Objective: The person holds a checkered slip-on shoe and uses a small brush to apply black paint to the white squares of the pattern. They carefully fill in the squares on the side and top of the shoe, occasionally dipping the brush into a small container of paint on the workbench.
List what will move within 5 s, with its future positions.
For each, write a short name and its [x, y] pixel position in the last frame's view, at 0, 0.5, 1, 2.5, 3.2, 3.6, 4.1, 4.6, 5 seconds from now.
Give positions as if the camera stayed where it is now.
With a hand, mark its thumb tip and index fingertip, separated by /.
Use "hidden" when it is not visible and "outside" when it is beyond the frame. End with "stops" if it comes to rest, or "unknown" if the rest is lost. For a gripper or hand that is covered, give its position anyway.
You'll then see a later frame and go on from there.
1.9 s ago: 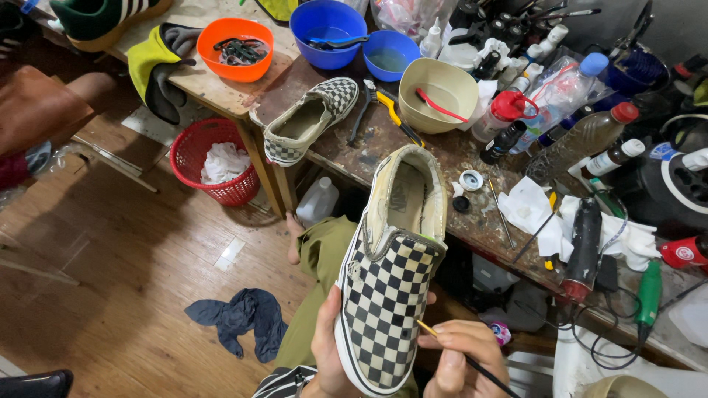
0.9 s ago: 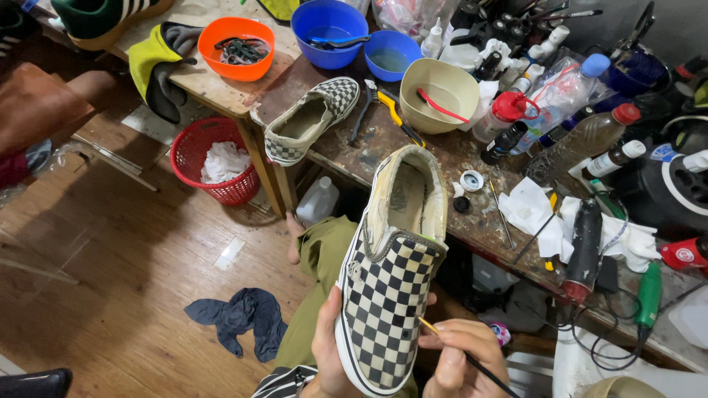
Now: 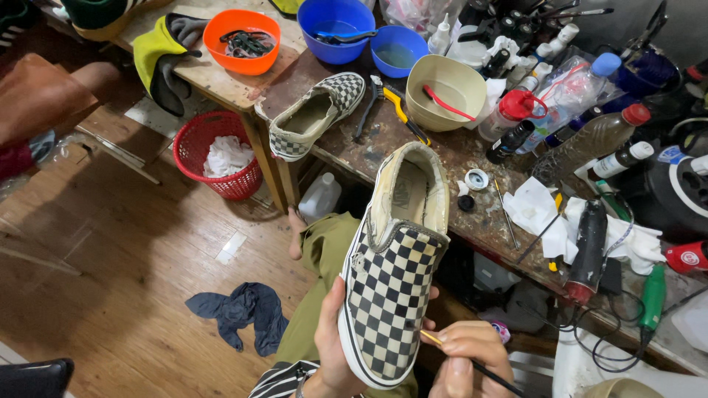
checkered slip-on shoe: [394, 265] [390, 263] [379, 253] [392, 255] [397, 261] [390, 261] stops
thin black paintbrush with gold ferrule: [477, 366] [538, 279] [512, 217] [498, 366] [518, 371] [509, 373] [498, 372] stops
left hand: [343, 282]/[413, 269] [337, 273]/[400, 256] [326, 276]/[391, 257] [336, 281]/[414, 268] [365, 317]/[419, 282] [358, 316]/[418, 283] stops
right hand: [462, 358]/[444, 352] [522, 274]/[524, 261] [493, 214]/[484, 212] [469, 351]/[460, 349] [477, 359]/[463, 352] [465, 358]/[451, 352] [458, 358]/[445, 352] stops

